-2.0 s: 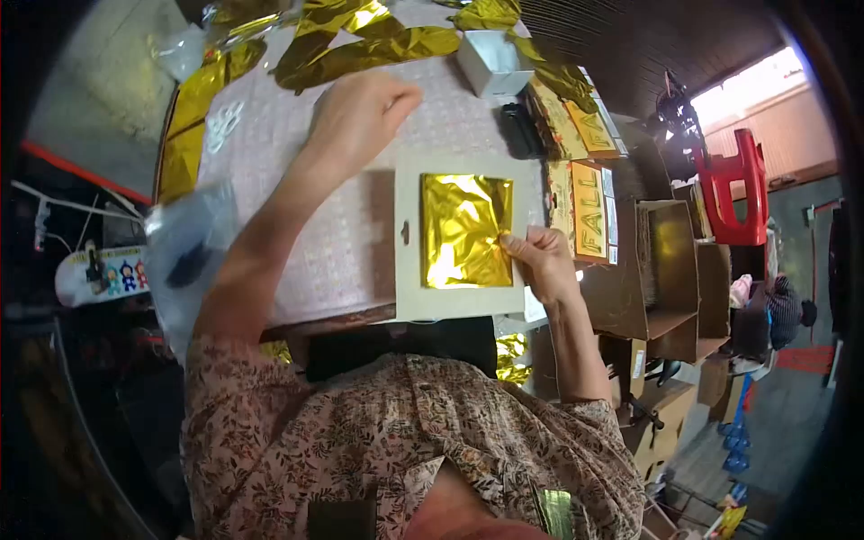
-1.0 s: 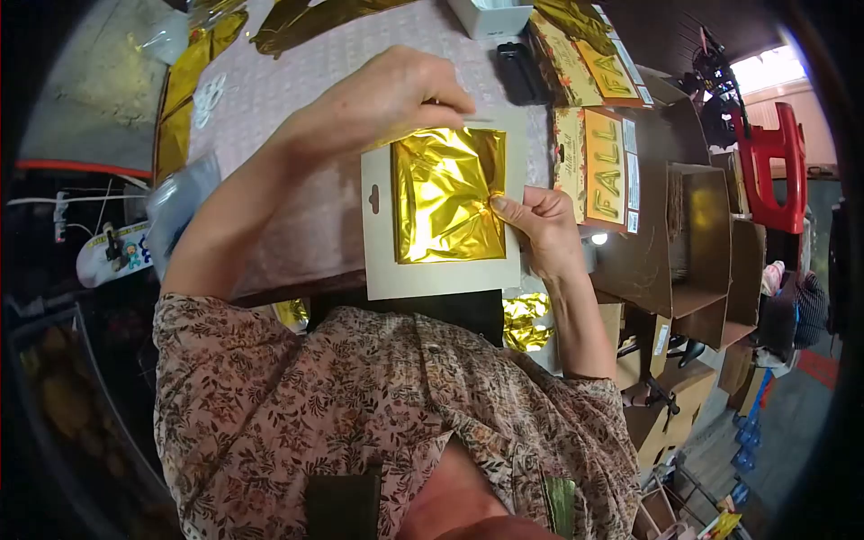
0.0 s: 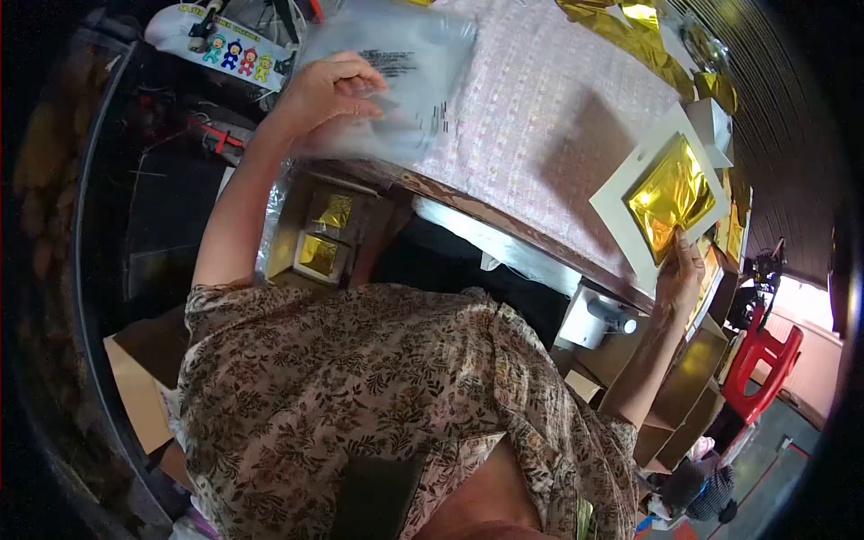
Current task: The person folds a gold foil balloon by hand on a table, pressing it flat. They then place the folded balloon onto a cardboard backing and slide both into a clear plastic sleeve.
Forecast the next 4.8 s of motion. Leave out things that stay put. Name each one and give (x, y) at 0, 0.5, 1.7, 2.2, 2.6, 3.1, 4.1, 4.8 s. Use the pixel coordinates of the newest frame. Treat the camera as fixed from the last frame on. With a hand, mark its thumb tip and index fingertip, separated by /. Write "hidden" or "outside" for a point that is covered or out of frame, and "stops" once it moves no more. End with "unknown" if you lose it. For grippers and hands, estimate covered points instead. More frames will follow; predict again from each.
folded gold foil balloon: (671, 197) (657, 196) (648, 216) (620, 213) (625, 198) (624, 196) (622, 148) (628, 161)
cardboard backing card: (661, 198) (647, 201) (642, 218) (612, 217) (616, 203) (617, 200) (616, 155) (619, 160)
clear plastic sleeve: (385, 84) (385, 87) (513, 116) (532, 120) (525, 126) (533, 135) (559, 125) (595, 116)
left hand: (372, 110)/(380, 87) (376, 110)/(380, 93) (566, 134)/(565, 112) (577, 134)/(570, 128) (581, 158)/(567, 148) (584, 166)/(570, 159) (606, 157)/(593, 146) (592, 108)/(635, 120)
right hand: (680, 238)/(675, 226) (669, 236)/(665, 225) (662, 244)/(657, 248) (638, 236)/(630, 237) (644, 222)/(637, 219) (645, 215)/(637, 222) (636, 177)/(628, 182) (648, 198)/(646, 188)

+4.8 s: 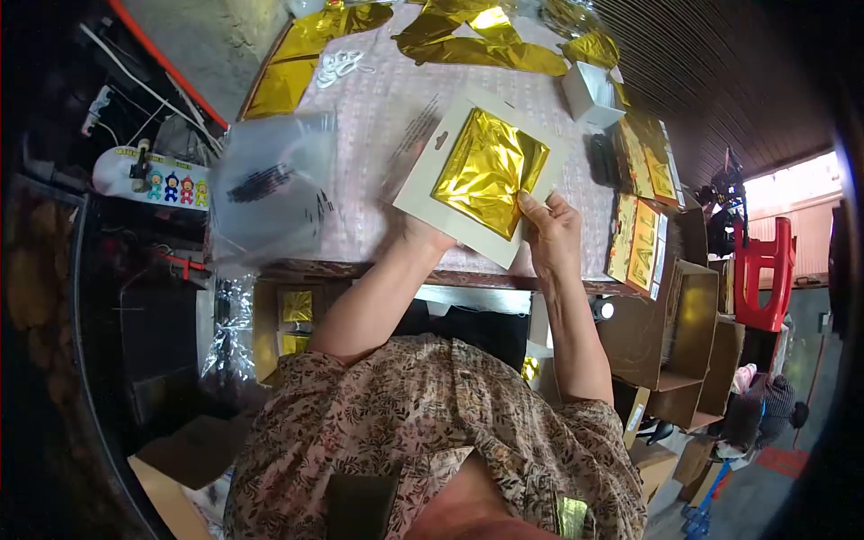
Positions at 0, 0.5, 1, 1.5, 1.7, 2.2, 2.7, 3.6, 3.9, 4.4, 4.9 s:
folded gold foil balloon: (490, 171) (470, 166) (479, 167) (474, 172) (478, 173) (493, 161) (469, 166) (456, 182) (457, 179) (449, 192) (459, 178)
cardboard backing card: (481, 175) (461, 171) (471, 174) (464, 177) (467, 178) (483, 170) (466, 178) (459, 188) (459, 185) (451, 197) (460, 173)
clear plastic sleeve: (435, 151) (431, 155) (456, 166) (464, 177) (468, 178) (486, 170) (470, 178) (462, 188) (462, 186) (454, 192) (461, 168)
left hand: (429, 146)/(475, 133) (446, 176)/(479, 163) (415, 160)/(465, 137) (434, 183)/(479, 168) (431, 183)/(479, 170) (453, 209)/(462, 179) (449, 221)/(459, 201) (452, 213)/(457, 154) (454, 207)/(461, 153) (486, 127)/(476, 125) (418, 89)/(438, 96)
right hand: (522, 195)/(519, 187) (500, 197)/(498, 186) (515, 194)/(508, 181) (511, 201)/(509, 188) (516, 209)/(510, 188) (522, 192)/(520, 176) (507, 186)/(508, 178) (448, 195)/(474, 155) (446, 202)/(473, 158) (552, 164)/(556, 152) (535, 125)/(524, 121)

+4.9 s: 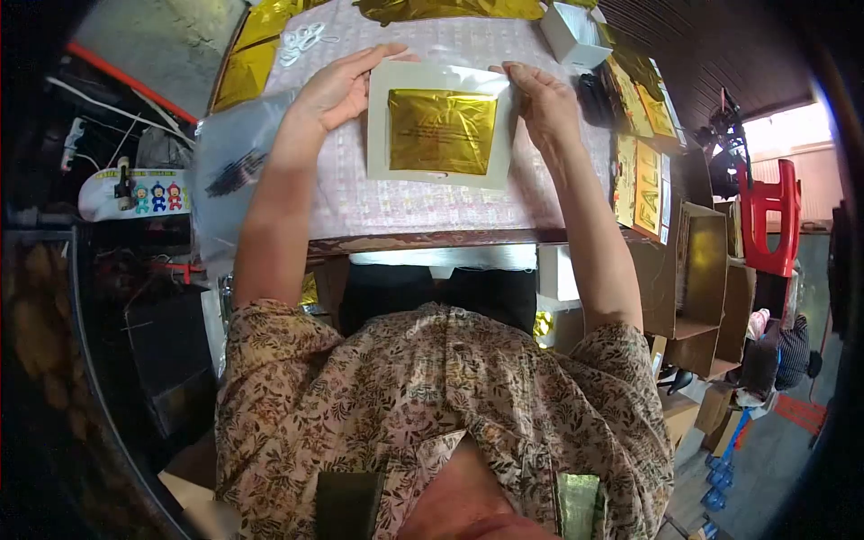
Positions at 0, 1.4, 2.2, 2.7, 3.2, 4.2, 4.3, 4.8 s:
clear plastic sleeve: (440, 121) (447, 132) (449, 132) (456, 120) (454, 132) (440, 139) stops
left hand: (381, 47)/(405, 51) (389, 67)/(410, 60) (382, 60)/(405, 57) (374, 56)/(399, 55) (378, 60)/(400, 63) (398, 123)/(410, 96) stops
right hand: (514, 67)/(503, 65) (418, 29)/(430, 23) (417, 66)/(411, 49) outside/(508, 2) (712, 302)/(718, 286) (527, 137)/(516, 98) (484, 139)/(477, 101) (490, 132)/(485, 104)

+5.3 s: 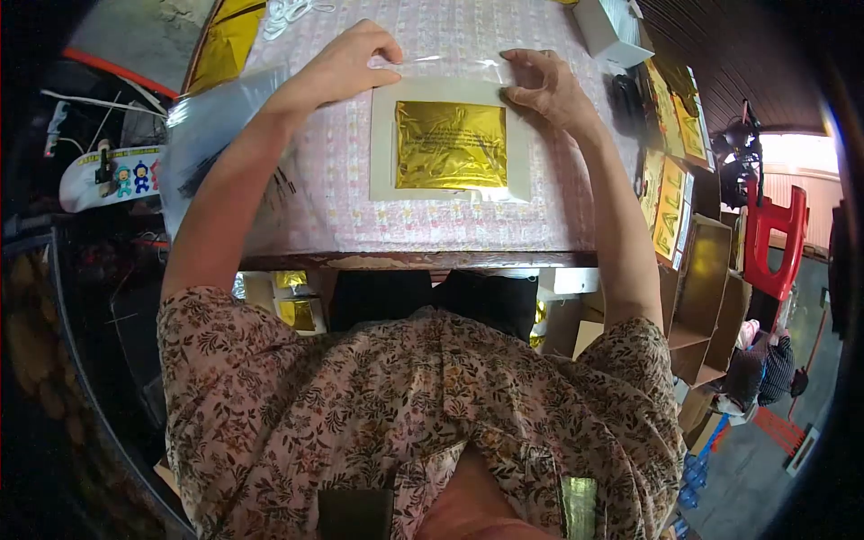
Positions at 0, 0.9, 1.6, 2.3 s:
folded gold foil balloon: (451, 144) (455, 150) (432, 152) (455, 145)
clear plastic sleeve: (450, 132) (455, 146) (441, 149) (455, 142)
left hand: (392, 70)/(394, 51) (380, 98)/(407, 86) (370, 113)/(405, 93) (430, 79)/(418, 69)
right hand: (509, 90)/(509, 58) (522, 97)/(514, 86) (427, 132)/(440, 84) (511, 121)/(512, 83)

